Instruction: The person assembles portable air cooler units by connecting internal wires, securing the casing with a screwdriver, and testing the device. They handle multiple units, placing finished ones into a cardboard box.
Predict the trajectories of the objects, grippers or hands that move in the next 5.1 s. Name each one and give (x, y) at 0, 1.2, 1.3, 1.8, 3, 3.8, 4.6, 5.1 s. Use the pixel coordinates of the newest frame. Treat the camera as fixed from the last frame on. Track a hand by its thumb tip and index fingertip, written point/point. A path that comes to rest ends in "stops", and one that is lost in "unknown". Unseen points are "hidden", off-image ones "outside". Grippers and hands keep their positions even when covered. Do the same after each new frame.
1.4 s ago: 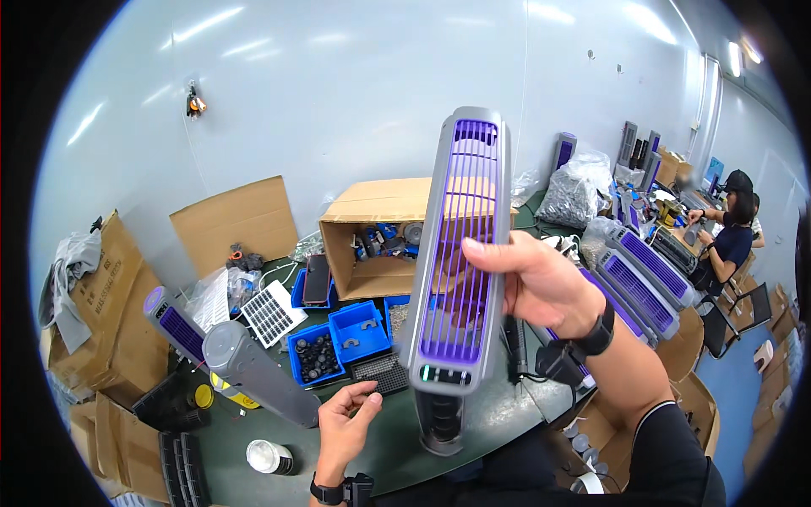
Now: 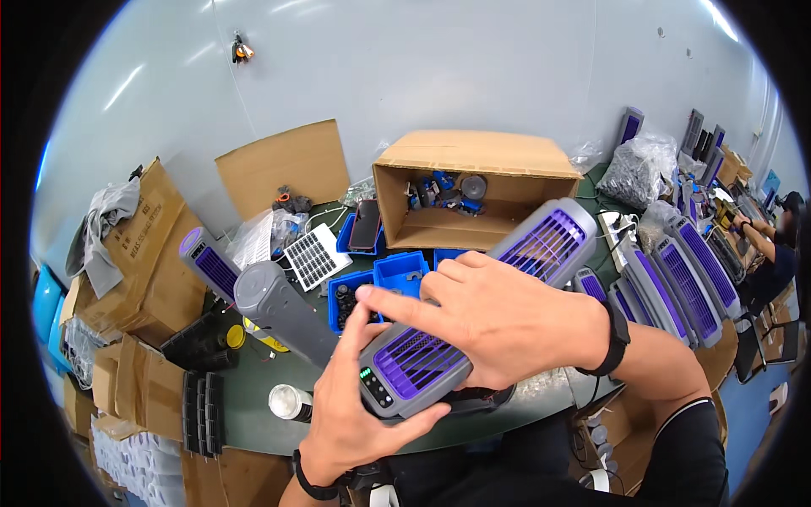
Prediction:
grey air cooler body with vents: hidden (381, 371) (381, 372) (391, 374) (446, 425) (452, 399) (451, 412) (463, 381)
grey front cover with purple grille: (475, 311) (440, 362) (439, 361) (436, 365) hidden hidden (451, 381) (467, 403)
left hand: (438, 413)/(359, 308) (429, 421)/(335, 299) (431, 419)/(337, 298) (436, 395)/(404, 334) (405, 421)/(372, 355) (365, 389)/(364, 381) (396, 424)/(374, 397) (420, 415)/(377, 363)
right hand: (462, 366)/(381, 292) (446, 424)/(416, 332) (445, 425)/(417, 332) (435, 440)/(420, 325) (541, 454)/(488, 412) (517, 409)/(518, 361) (538, 340)/(507, 357) (549, 360)/(534, 355)

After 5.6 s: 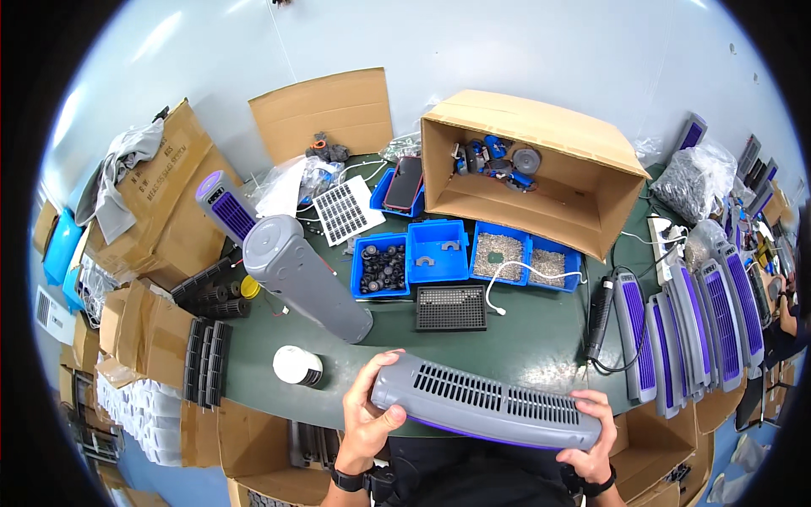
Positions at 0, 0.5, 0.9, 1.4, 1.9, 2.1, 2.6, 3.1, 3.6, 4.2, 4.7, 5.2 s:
grey air cooler body with vents: (488, 401) (483, 370) (476, 419) (500, 408) (489, 367) (488, 371) (497, 369) stops
grey front cover with purple grille: (482, 435) (485, 397) (480, 385) hidden hidden hidden hidden hidden hidden hidden hidden hidden
pinch of small screws: hidden hidden hidden hidden hidden hidden hidden hidden (494, 255) (514, 397) (510, 412) (512, 421)
left hand: (404, 410)/(392, 353) (434, 445)/(386, 342) (444, 454)/(405, 394) (401, 387)/(393, 381) (426, 317)/(416, 351) (434, 314)/(420, 351) (479, 262)/(483, 259) (495, 263)/(494, 261) (497, 255)/(498, 253) (509, 394)/(508, 377) (516, 412)/(509, 397) (512, 416)/(513, 410)
right hand: (552, 462)/(579, 404) (575, 372)/(548, 376) (599, 384)/(557, 371) (583, 396)/(583, 371) (558, 314)/(547, 330) (556, 333)/(563, 327) (581, 383)/(594, 363) (562, 396)/(577, 382) (560, 394)/(577, 381) (522, 409)/(528, 390) (521, 417)/(522, 409) (556, 391)/(559, 390)

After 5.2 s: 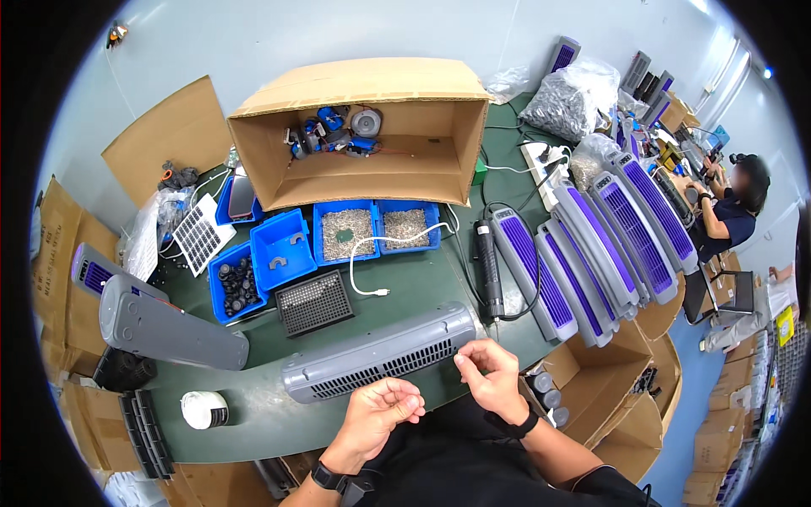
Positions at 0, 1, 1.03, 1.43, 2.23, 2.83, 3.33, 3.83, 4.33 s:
pinch of small screws: (417, 404) (406, 401) (406, 402) (399, 404) (373, 412) (367, 409) (362, 434) (300, 428) (282, 367)
left hand: (414, 399)/(414, 393) (404, 397)/(401, 387) (404, 398)/(401, 387) (398, 399)/(393, 389) (370, 411)/(370, 402) (368, 410)/(360, 396) (363, 428)/(353, 403) (296, 424)/(285, 410) (285, 369)/(275, 350)
right hand: (458, 358)/(460, 356) (413, 407)/(416, 399) (412, 408)/(415, 399) (404, 407)/(406, 402) (400, 379)/(398, 377) (389, 384)/(391, 380) (368, 433)/(364, 430) (333, 400)/(325, 395) (399, 399)/(405, 396)

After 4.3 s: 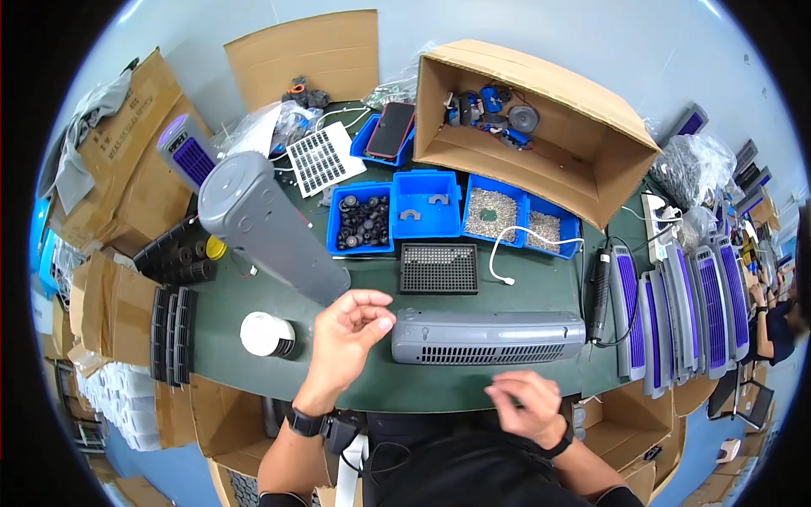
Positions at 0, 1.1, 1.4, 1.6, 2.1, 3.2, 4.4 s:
left hand: (389, 324)/(385, 301) (466, 250)/(466, 241) (468, 227)/(468, 225) (473, 227)/(478, 226) (481, 229)/(478, 227) (472, 313)/(475, 312) (535, 310)/(537, 294)
right hand: (490, 386)/(500, 385) (538, 369)/(549, 370) (536, 368)/(546, 370) (536, 369)/(545, 371) (533, 369)/(542, 372) stops

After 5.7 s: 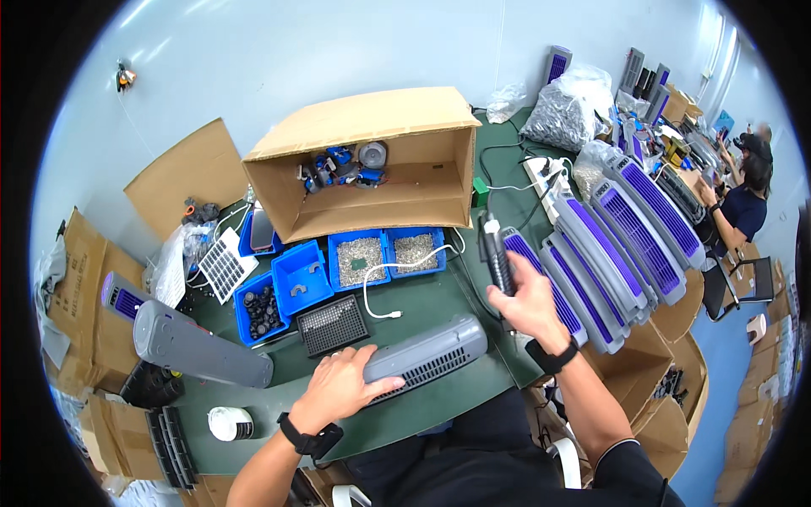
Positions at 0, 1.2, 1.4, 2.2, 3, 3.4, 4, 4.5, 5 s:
grey air cooler body with vents: (409, 363) (440, 352) (439, 349) (442, 346) (442, 355) (439, 357) (447, 349) (453, 336) (466, 329)
black corded electric screwdriver: (498, 261) (526, 291) (524, 296) (536, 302) (486, 315) (485, 330) (472, 358) (413, 392) (403, 370)
left hand: (400, 384)/(370, 350) (432, 367)/(398, 337) (431, 368)/(397, 339) (435, 364)/(400, 338) (392, 365)/(380, 353) (391, 364)/(380, 354) (384, 357)/(383, 353) (388, 359)/(387, 353) (390, 361)/(387, 353)
right hand: (493, 290)/(512, 255) (494, 286)/(515, 267) (488, 295)/(510, 273) (503, 307)/(525, 281) (448, 312)/(473, 291) (439, 331)/(468, 309) (425, 367)/(458, 329) (367, 391)/(387, 367) (366, 376)/(379, 349)

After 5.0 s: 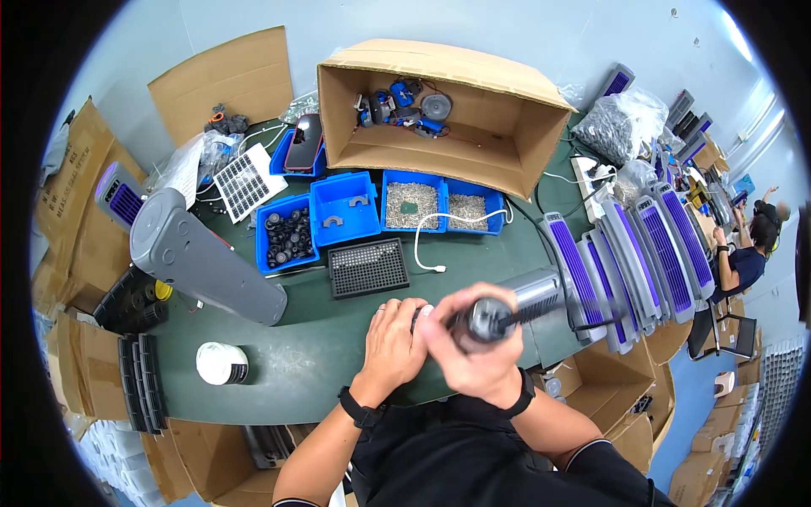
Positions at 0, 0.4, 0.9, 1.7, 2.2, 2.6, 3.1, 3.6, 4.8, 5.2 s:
grey air cooler body with vents: (504, 300) (490, 304) (464, 326) (517, 313) (495, 318) (492, 317) (500, 313) (505, 313) (450, 347) (445, 348)
black corded electric screwdriver: (475, 324) (474, 349) (523, 326) (450, 303) (402, 300) (389, 296) (428, 315) (433, 296) (507, 275) (495, 303)
left hand: (429, 317)/(424, 308) (433, 317)/(425, 311) (419, 323)/(419, 315) (443, 353)/(401, 298) (416, 352)/(392, 319) (412, 351)/(385, 317) (430, 361)/(407, 320) (442, 356)/(409, 310) (401, 356)/(361, 316) (402, 356)/(362, 317)
right hand: (423, 326)/(458, 297) (418, 346)/(457, 320) (455, 333)/(515, 281) (395, 316)/(419, 271) (365, 311)/(389, 293) (360, 312)/(378, 291) (378, 322)/(395, 302) (382, 317)/(401, 296) (454, 280)/(472, 270) (433, 307)/(457, 292)

